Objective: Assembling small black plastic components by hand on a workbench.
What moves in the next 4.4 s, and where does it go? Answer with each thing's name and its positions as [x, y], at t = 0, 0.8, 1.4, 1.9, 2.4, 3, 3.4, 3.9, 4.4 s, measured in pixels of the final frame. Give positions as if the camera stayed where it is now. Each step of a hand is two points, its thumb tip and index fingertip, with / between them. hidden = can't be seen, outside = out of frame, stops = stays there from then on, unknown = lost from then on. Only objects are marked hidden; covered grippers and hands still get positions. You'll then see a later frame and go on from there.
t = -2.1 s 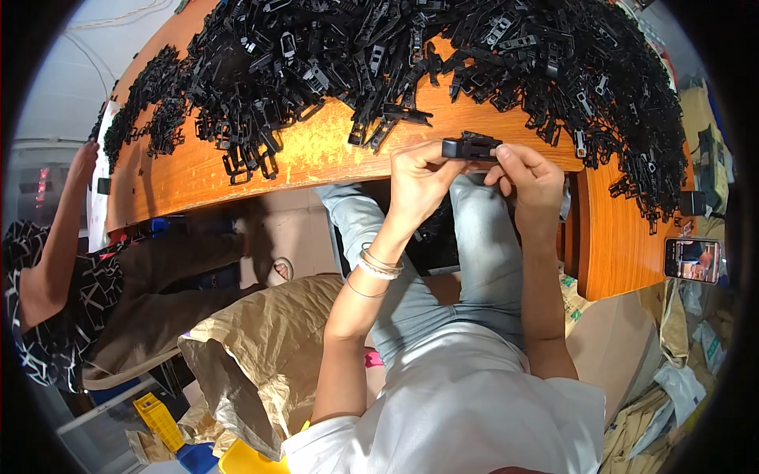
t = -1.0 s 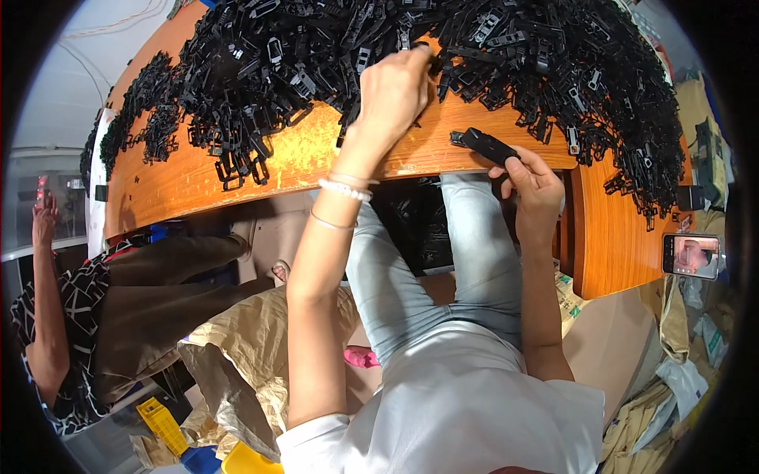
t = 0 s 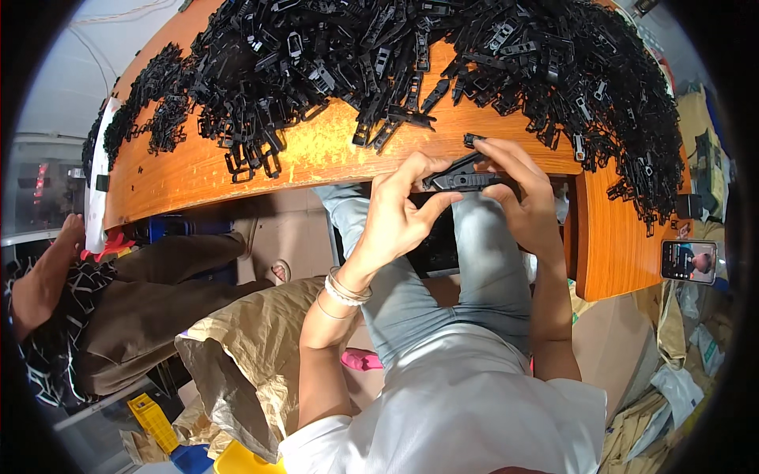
small black plastic insert: [474, 140] [474, 140] [474, 136] [470, 129] [476, 121] hidden hidden hidden hidden
black plastic loop frame: hidden hidden [378, 143] [453, 136] [454, 139] [458, 134] [460, 136] [458, 142] [498, 140]
left hand: [450, 197]/[444, 168] [310, 117]/[308, 114] [382, 151]/[369, 137] [465, 145]/[459, 121] [469, 138]/[460, 132] [472, 137]/[462, 113] [469, 134]/[458, 113] [460, 147]/[456, 126] [436, 91]/[431, 88]
right hand: [485, 180]/[482, 151] [452, 203]/[440, 193] [488, 142]/[489, 136] [483, 134]/[480, 131] [489, 115]/[485, 112] [471, 106]/[473, 106] [491, 109]/[490, 105] [477, 153]/[478, 142] [512, 153]/[508, 145]

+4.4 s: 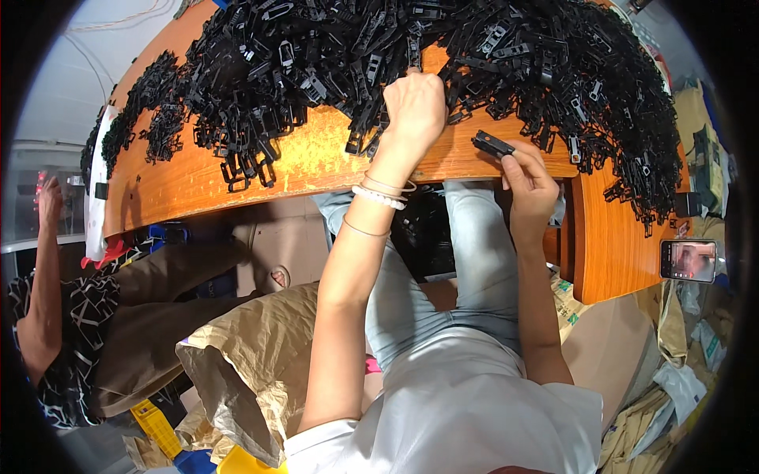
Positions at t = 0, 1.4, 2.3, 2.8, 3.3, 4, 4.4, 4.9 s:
black plastic loop frame: [493, 145] [478, 162] [481, 145] [480, 143] [475, 148] [457, 183] [453, 195] [444, 204]
black plastic buckle body: hidden [456, 161] [468, 142] [469, 141] [463, 148] [444, 187] [442, 197] [431, 207]
black plastic lever: hidden hidden hidden hidden [411, 120] [431, 172] [426, 181] [424, 191]
left hand: [430, 95]/[425, 92] [479, 167]/[472, 176] [444, 31]/[441, 30] [437, 40]/[433, 32] [406, 111]/[402, 105] [420, 173]/[428, 166] [438, 199]/[434, 179] [433, 220]/[426, 183]
right hand: [507, 157]/[503, 149] [484, 168]/[483, 151] [486, 151]/[488, 141] [485, 149]/[486, 139] [482, 153]/[480, 140] [467, 188]/[461, 171] [461, 206]/[459, 187] [456, 208]/[454, 187]

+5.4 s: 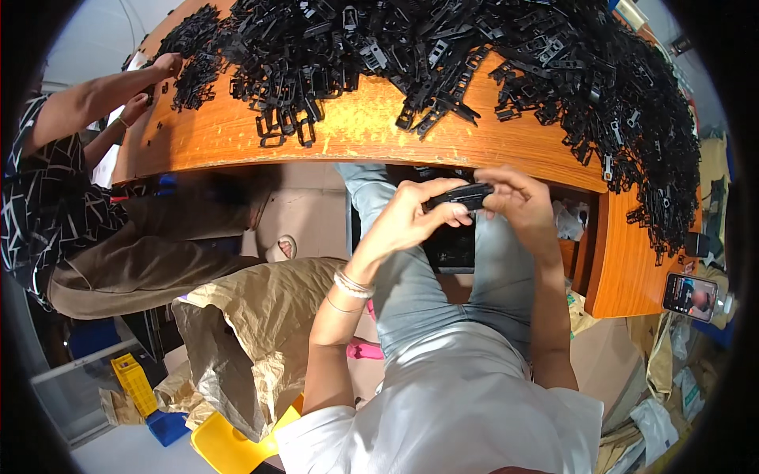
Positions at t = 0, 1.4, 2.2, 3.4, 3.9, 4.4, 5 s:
black plastic loop frame: hidden [462, 162] [514, 152] [504, 159] [512, 159] [515, 153] [520, 149]
black plastic buckle body: [459, 109] [459, 109] [459, 109] [488, 152] [496, 150] [507, 145] [512, 143]
left hand: [462, 206]/[467, 189] [463, 181]/[463, 149] [440, 107]/[438, 101] [502, 161]/[499, 166] [508, 149]/[502, 165] [501, 114]/[488, 126] [457, 39]/[444, 39]
right hand: [485, 198]/[479, 184] [480, 177]/[475, 164] [527, 165]/[526, 153] [505, 168]/[505, 152] [520, 162]/[511, 147] [522, 155]/[514, 142] [530, 152]/[525, 137]

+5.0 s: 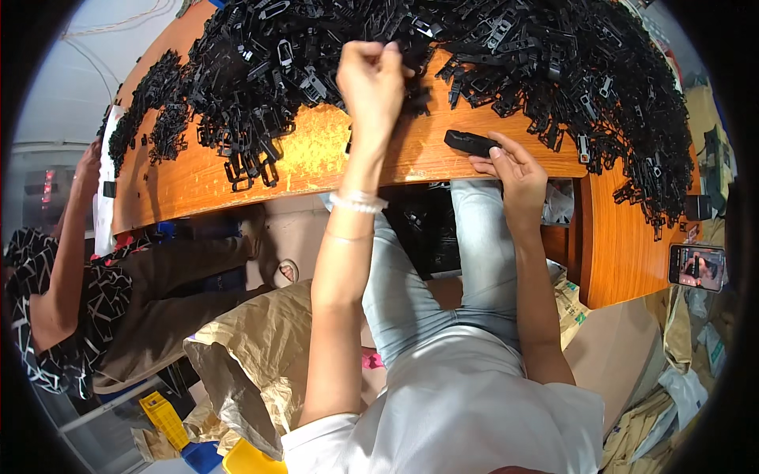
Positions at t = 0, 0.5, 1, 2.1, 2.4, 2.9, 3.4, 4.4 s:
black plastic loop frame: [484, 147] [466, 163] [455, 176] hidden hidden hidden hidden hidden
black plastic buckle body: [472, 143] [452, 167] [441, 179] hidden hidden hidden hidden hidden
black plastic lever: [409, 57] [437, 150] [434, 161] hidden hidden hidden hidden hidden
black plastic loop frame: hidden hidden hidden [277, 144] [301, 129] [434, 162] [441, 171] [468, 150]
small black plastic insert: hidden hidden hidden [503, 106] [504, 109] [464, 148] [448, 170] hidden
black plastic buckle body: hidden [416, 123] [416, 123] [416, 123] [416, 123] [416, 123] [416, 123] [449, 147]
left hand: [393, 48]/[381, 50] [418, 173]/[432, 132] [438, 197]/[430, 153] [276, 140]/[269, 146] [315, 130]/[305, 135] [439, 178]/[436, 147] [448, 189]/[445, 153] [440, 159]/[445, 149]
right hand: [494, 148]/[488, 133] [473, 167]/[468, 145] [468, 182]/[467, 151] [485, 171]/[477, 162] [519, 114]/[513, 101] [479, 160]/[479, 149] [459, 181]/[457, 173] [490, 148]/[478, 147]

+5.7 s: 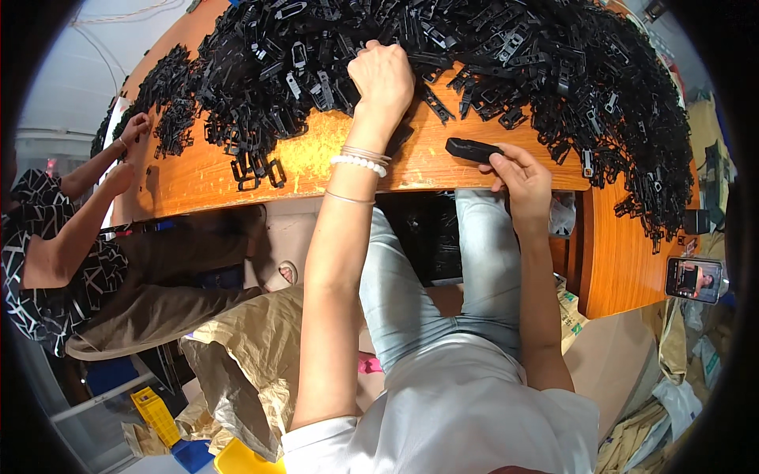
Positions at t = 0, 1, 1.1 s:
black plastic loop frame: [486, 153] [473, 176] [472, 176]
black plastic buckle body: [472, 150] [456, 173] [453, 173]
left hand: [397, 65]/[391, 63] [441, 172]/[446, 149] [441, 172]/[447, 147]
right hand: [495, 155]/[492, 145] [481, 184]/[477, 162] [481, 183]/[477, 161]

